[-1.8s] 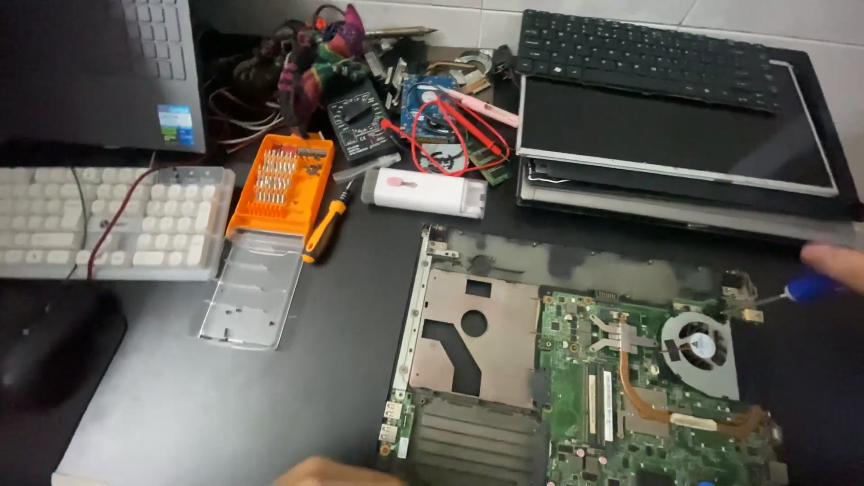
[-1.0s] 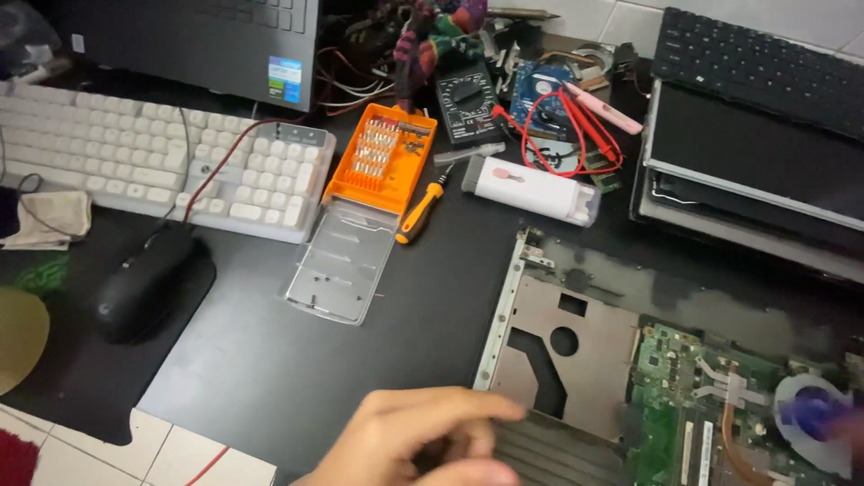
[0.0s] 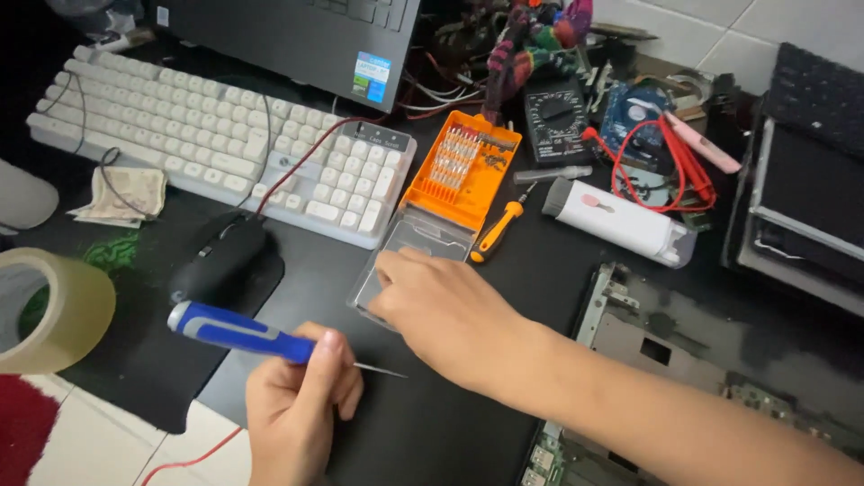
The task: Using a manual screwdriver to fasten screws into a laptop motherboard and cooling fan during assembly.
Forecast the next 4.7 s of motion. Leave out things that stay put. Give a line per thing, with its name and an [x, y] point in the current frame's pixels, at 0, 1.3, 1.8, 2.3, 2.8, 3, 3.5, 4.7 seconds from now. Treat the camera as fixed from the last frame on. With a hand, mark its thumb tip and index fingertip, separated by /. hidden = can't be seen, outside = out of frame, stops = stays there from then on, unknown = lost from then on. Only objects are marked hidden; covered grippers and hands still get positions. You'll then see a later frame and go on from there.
blue and grey screwdriver: [267, 340] [276, 354] [322, 339] [394, 316] outside outside outside outside
left hand: [328, 337]/[344, 369] [290, 337]/[303, 345] unknown
right hand: [421, 311]/[417, 327] [387, 301]/[396, 334] [433, 312]/[428, 313] outside outside outside outside outside

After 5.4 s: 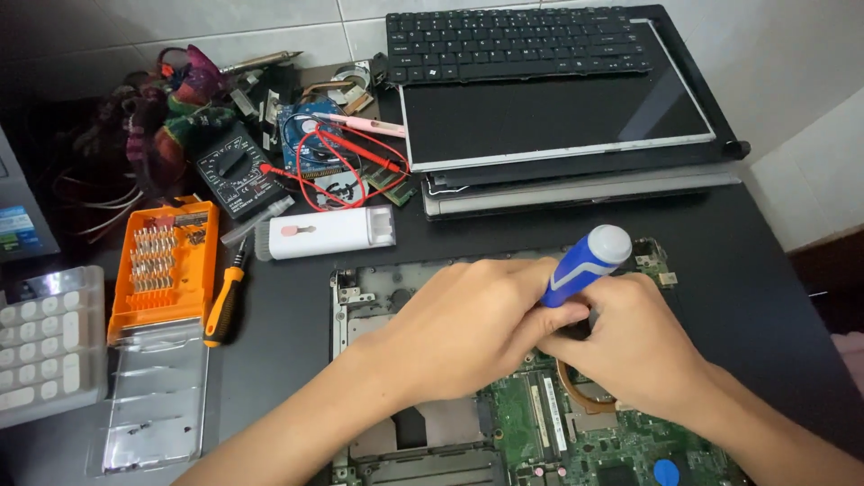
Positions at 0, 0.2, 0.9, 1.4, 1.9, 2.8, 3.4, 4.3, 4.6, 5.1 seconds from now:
blue and grey screwdriver: [578, 270] [578, 270] [573, 297] [587, 283] [560, 288] [573, 279] [559, 294] [556, 289] [577, 264] [567, 291]
left hand: [576, 309]/[557, 311] [571, 309]/[556, 312] [571, 327]/[545, 316] [559, 331]/[548, 326] [543, 330]/[542, 329] [557, 340]/[553, 328] [540, 322]/[538, 332] [532, 321]/[544, 329] [549, 327]/[545, 318] [535, 323]/[552, 323]
right hand: [544, 329]/[580, 330] [543, 327]/[581, 333] [626, 272]/[562, 227] [558, 286]/[625, 245] [582, 296]/[536, 248] [562, 271]/[605, 259] [583, 300]/[533, 261] [591, 294]/[533, 260] [541, 291]/[567, 226] [572, 307]/[536, 259]

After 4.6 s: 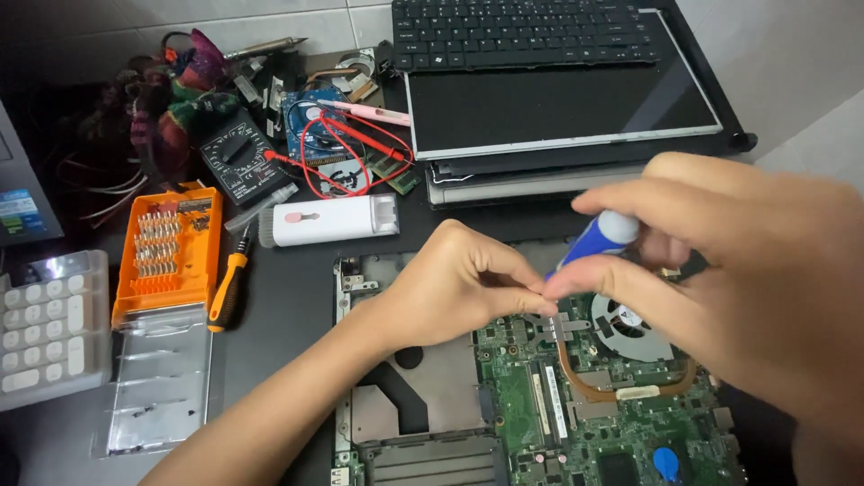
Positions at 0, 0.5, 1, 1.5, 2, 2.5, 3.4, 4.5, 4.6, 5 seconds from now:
blue and grey screwdriver: [583, 252] [573, 279] [573, 280] [591, 256] [562, 292] [581, 278] [572, 279] [560, 292] [564, 295] [564, 278]
left hand: [554, 315]/[550, 307] [540, 311]/[557, 312] [551, 314]/[552, 318] [556, 321]/[555, 310] [542, 305]/[551, 315] [550, 308]/[551, 315] [550, 312]/[546, 317] [486, 284]/[486, 290] stops
right hand: [548, 278]/[575, 213] [578, 295]/[543, 245] [567, 322]/[540, 221] [542, 284]/[609, 254] [606, 304]/[509, 267] [550, 318]/[555, 221] [545, 319]/[555, 242] [550, 307]/[617, 288] [571, 318]/[578, 288] [546, 304]/[626, 299]

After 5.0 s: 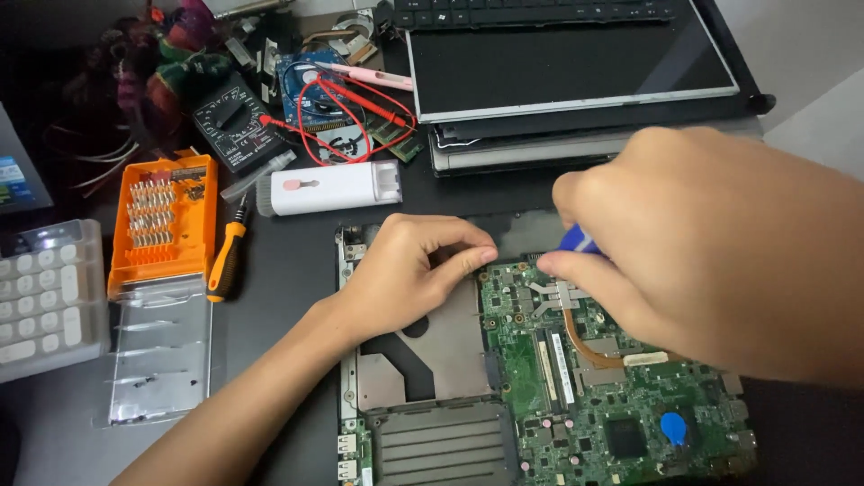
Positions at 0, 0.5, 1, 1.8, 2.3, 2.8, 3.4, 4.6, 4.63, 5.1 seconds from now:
blue and grey screwdriver: [576, 242] [555, 256] [596, 229] [582, 236] [563, 249] [585, 234] [579, 225] [588, 245] [588, 245] [602, 234]
right hand: [558, 269]/[642, 261] [555, 273]/[622, 260] [544, 248]/[658, 250] [543, 227]/[645, 253] [548, 279]/[527, 248] [541, 244]/[551, 180] [530, 231]/[561, 180] [580, 263]/[637, 237] [579, 263]/[643, 236] [550, 244]/[656, 242]

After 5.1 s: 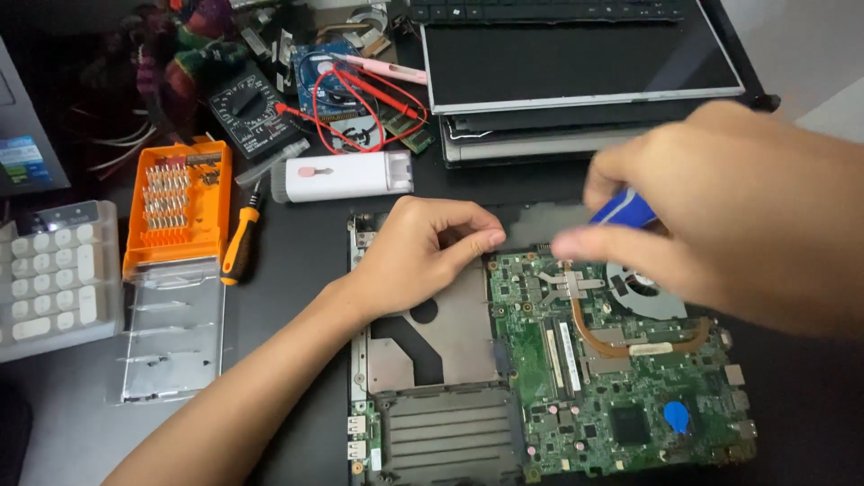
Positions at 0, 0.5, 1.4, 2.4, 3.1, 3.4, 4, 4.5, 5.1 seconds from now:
blue and grey screwdriver: [618, 215] [610, 205] outside outside [15, 420] [189, 328] [389, 291] [374, 316] [335, 310]
tiny screw: hidden hidden hidden hidden [155, 373] [271, 331] [476, 299] [556, 292] [540, 301]
left hand: [501, 234]/[500, 245] [496, 235]/[496, 242] [79, 447]/[108, 427] outside/[5, 470] [94, 409]/[147, 389] [266, 336]/[300, 336] [465, 301]/[487, 311] [459, 314]/[484, 311] [424, 306]/[453, 312]
right hand: [567, 225]/[672, 222] [559, 218]/[693, 215] [116, 369]/[111, 364] [111, 405]/[137, 396] [164, 371]/[169, 374] [282, 325]/[285, 334] [485, 309]/[478, 303] [573, 300]/[562, 301] [556, 314]/[548, 305]

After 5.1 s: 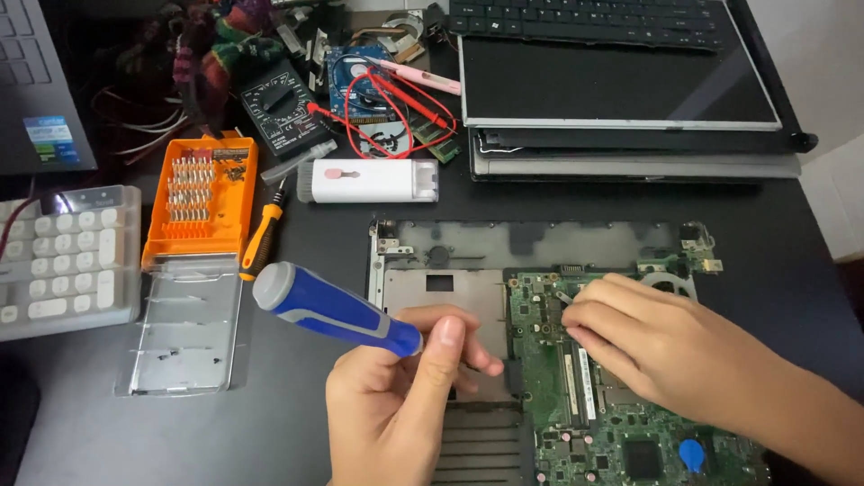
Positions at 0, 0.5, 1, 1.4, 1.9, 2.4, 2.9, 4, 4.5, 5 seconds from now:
right hand: [579, 340]/[571, 330] [572, 345]/[573, 339] [575, 342]/[579, 336] [623, 325]/[595, 345] [561, 346]/[592, 331] [579, 342]/[540, 307] [594, 339]/[531, 305] [575, 331]/[513, 300] [582, 331]/[535, 296] [585, 336]/[600, 356]

